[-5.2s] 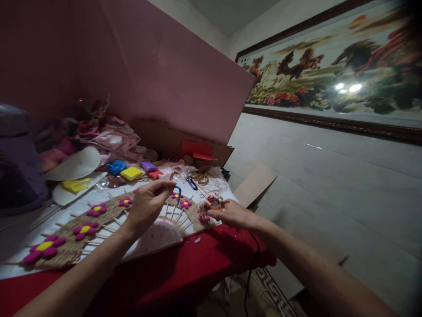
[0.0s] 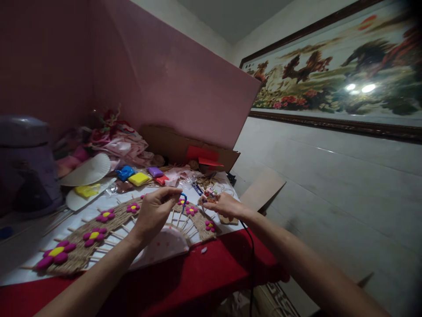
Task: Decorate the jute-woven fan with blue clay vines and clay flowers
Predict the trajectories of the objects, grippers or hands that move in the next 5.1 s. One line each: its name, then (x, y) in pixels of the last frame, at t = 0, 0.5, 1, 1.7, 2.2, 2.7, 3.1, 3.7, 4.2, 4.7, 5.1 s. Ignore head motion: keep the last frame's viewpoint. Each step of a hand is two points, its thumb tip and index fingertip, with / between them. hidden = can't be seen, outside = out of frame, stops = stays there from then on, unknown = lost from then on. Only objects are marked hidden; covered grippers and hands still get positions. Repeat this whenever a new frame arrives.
floral-patterned hot glue gun: (210, 197) (207, 194) (207, 192) (223, 184) (237, 202) (233, 214) (239, 204) (229, 203) (236, 204) (233, 209) (237, 209)
right hand: (203, 206)/(214, 209) (200, 203)/(212, 207) (199, 202)/(210, 206) (216, 189)/(220, 200) (238, 210)/(236, 208) (240, 221)/(234, 207) (242, 210)/(240, 199) (224, 212)/(230, 200) (232, 214)/(236, 205) (234, 216)/(233, 208) (239, 218)/(235, 208)

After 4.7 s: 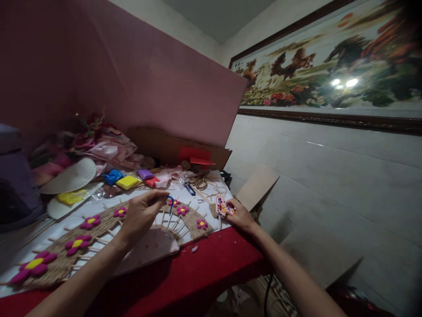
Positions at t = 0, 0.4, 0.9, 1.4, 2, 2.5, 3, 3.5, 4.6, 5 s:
floral-patterned hot glue gun: (224, 207) (228, 207) (234, 214) stops
thin blue clay strip: (172, 202) (173, 202) (175, 204) (197, 196) (203, 213) (202, 215) (199, 215) (196, 214) (193, 217) (193, 217)
left hand: (168, 198)/(169, 194) (168, 198)/(170, 195) (173, 198)/(174, 193) (198, 196)/(200, 190) (200, 208)/(204, 209) (198, 209)/(203, 211) (194, 209)/(198, 210) (190, 209)/(194, 211) (186, 209)/(191, 214) (187, 209)/(190, 214)
right hand: (226, 214)/(225, 206) (231, 215)/(228, 206) (225, 202)/(222, 202) (192, 205)/(196, 210) (200, 215)/(206, 219) (198, 216)/(204, 221) (197, 215)/(199, 218) (197, 217)/(197, 221) (203, 232)/(197, 230) (201, 229)/(196, 230)

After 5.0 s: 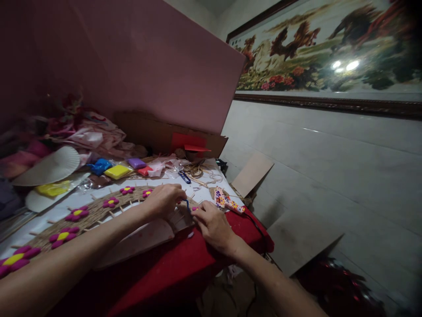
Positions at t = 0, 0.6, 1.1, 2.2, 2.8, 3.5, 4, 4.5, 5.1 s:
thin blue clay strip: hidden hidden hidden hidden hidden (172, 174) (155, 195) (149, 201) (150, 203)
left hand: (181, 198)/(185, 202) (181, 198)/(184, 203) (184, 199)/(185, 203) (188, 197)/(188, 200) (169, 184)/(177, 183) (175, 175)/(174, 174) (162, 192)/(158, 193) (156, 199)/(151, 199) (156, 202)/(153, 202)
right hand: (196, 217)/(190, 217) (194, 213)/(191, 213) (193, 214)/(191, 214) (199, 204)/(195, 204) (193, 204)/(189, 203) (195, 202)/(190, 201) (194, 204)/(189, 201) (193, 204)/(188, 201) (193, 199)/(185, 197)

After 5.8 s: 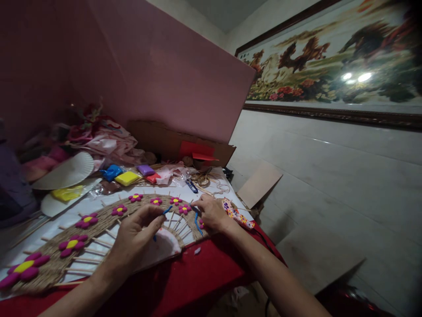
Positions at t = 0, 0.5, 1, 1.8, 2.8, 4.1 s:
thin blue clay strip: (163, 215) (160, 214) (150, 207) (133, 196) (134, 199) (134, 203)
left hand: (168, 216)/(165, 215) (166, 212)/(164, 206) (157, 205)/(151, 197) (140, 196)/(136, 192) (142, 197)/(138, 195) (143, 199)/(139, 198)
right hand: (201, 210)/(190, 206) (202, 208)/(191, 205) (207, 193)/(202, 191) (205, 202)/(198, 198) (202, 204)/(195, 204) (202, 207)/(196, 205)

